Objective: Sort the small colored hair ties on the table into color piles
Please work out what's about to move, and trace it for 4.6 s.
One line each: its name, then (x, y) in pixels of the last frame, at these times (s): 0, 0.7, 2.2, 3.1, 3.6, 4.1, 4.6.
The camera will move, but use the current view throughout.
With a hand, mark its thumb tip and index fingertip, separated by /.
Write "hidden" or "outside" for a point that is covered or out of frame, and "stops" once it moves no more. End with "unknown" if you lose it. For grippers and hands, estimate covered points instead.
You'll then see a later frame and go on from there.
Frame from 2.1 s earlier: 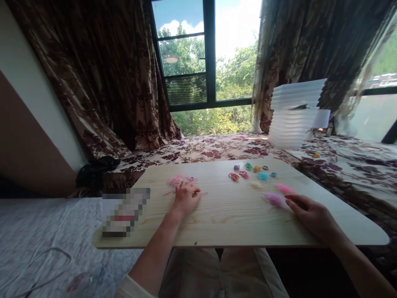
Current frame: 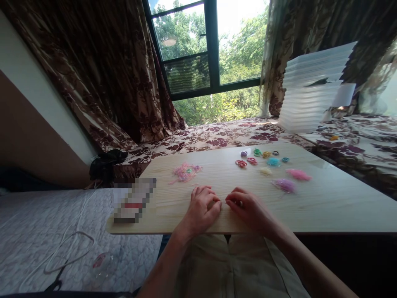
small purple hair tie: (224, 203) (224, 204) (244, 195) (290, 195) hidden hidden hidden
small pink hair tie: (211, 182) (211, 182) (243, 196) (289, 199) hidden hidden hidden
left hand: (219, 202)/(222, 205) (216, 199)/(217, 205) (217, 203)/(222, 197) stops
right hand: (228, 200)/(226, 205) (226, 202)/(224, 200) (249, 193)/(247, 199) (299, 199)/(288, 194) (286, 182)/(272, 181) (280, 186)/(272, 190) (269, 193)/(255, 195)

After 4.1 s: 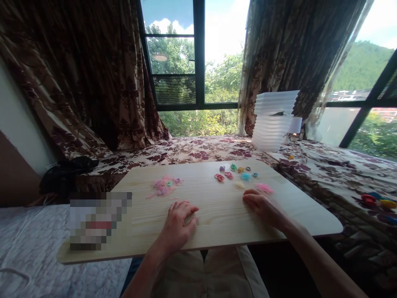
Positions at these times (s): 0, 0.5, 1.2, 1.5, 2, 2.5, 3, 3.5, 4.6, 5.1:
small pink hair tie: hidden hidden hidden hidden hidden (190, 191) (191, 191) (197, 186) (270, 180) hidden
left hand: (195, 217)/(199, 212) (194, 215)/(199, 210) (170, 195)/(172, 199) (173, 194)/(173, 199) (180, 191)/(181, 195) (187, 191)/(189, 195) (189, 191)/(190, 194) (186, 189)/(188, 191) (183, 189)/(187, 189) (172, 187)/(175, 187)
right hand: (249, 198)/(243, 202) (240, 205)/(229, 207) (197, 191)/(191, 192) (197, 191)/(191, 192) (198, 190)/(190, 189) (194, 191)/(191, 193) (194, 189)/(192, 193) (199, 183)/(196, 187) (268, 179)/(266, 180) (199, 185)/(196, 189)

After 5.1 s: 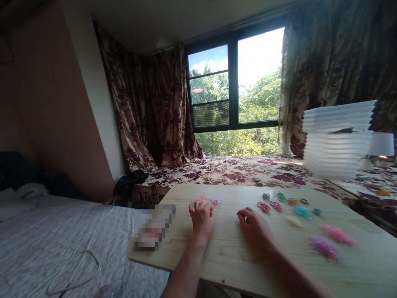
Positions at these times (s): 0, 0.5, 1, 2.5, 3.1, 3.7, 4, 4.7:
left hand: (211, 209)/(213, 210) (206, 201)/(208, 202) (217, 200)/(217, 201) (230, 209)/(230, 212) (229, 216)/(231, 218) (228, 217)/(231, 212) (231, 216)/(234, 216) (232, 214)/(235, 216)

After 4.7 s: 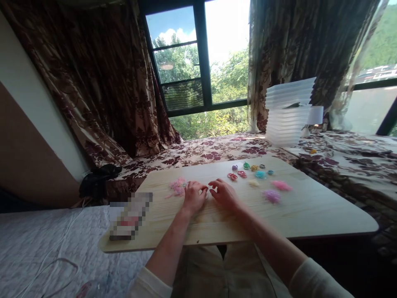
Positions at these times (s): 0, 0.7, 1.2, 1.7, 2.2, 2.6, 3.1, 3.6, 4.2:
small pink hair tie: (208, 190) (211, 189) (210, 190) (268, 186) hidden hidden hidden hidden hidden
left hand: (205, 188)/(208, 190) (202, 188)/(204, 190) (201, 189)/(204, 190) (200, 190)/(204, 190) (196, 188)/(199, 189) (199, 192)/(201, 194) (197, 190)/(198, 193) (205, 195)/(205, 197) (204, 194)/(202, 195)
right hand: (211, 190)/(208, 187) (211, 187)/(209, 190) (213, 187)/(210, 190) (268, 185)/(265, 188) (261, 187)/(258, 186) (213, 188)/(210, 190) (215, 190)/(210, 191) stops

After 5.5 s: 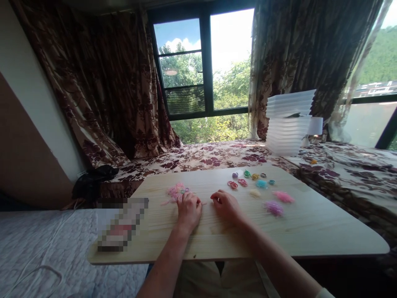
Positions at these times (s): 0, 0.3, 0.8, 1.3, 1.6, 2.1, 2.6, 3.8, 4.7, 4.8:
small pink hair tie: (206, 203) (207, 203) (208, 204) (208, 200) (210, 200) (210, 203) (210, 199) (210, 199) (248, 204) (265, 201)
left hand: (199, 202)/(200, 205) (201, 201)/(202, 204) (201, 200)/(202, 203) (201, 199)/(203, 201) (199, 199)/(203, 200) (199, 198)/(203, 197) (198, 197)/(203, 193) (197, 196)/(201, 194) (202, 204)/(206, 201) (202, 205)/(206, 202)
right hand: (215, 198)/(210, 199) (215, 200)/(210, 199) (212, 203)/(208, 199) (210, 200)/(208, 202) (213, 198)/(209, 202) (212, 200)/(209, 204) (211, 197)/(209, 202) (211, 196)/(209, 202) (249, 201)/(248, 208) (265, 198)/(264, 203)

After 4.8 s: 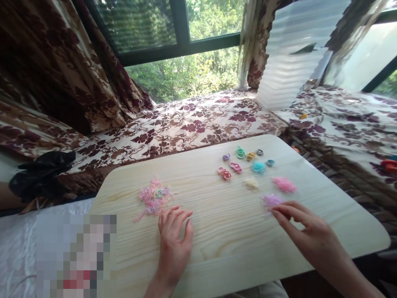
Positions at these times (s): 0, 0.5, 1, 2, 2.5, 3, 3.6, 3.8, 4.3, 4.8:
small pink hair tie: (272, 210) (289, 185) hidden hidden hidden hidden hidden hidden hidden hidden
left hand: (187, 221)/(193, 214) (187, 221)/(192, 215) (186, 220)/(192, 214) (171, 209)/(175, 208) (172, 206)/(179, 208) (196, 219)/(200, 221) stops
right hand: (274, 210)/(269, 210) (292, 184)/(290, 184) (290, 190)/(286, 185) (204, 219)/(200, 213) unknown

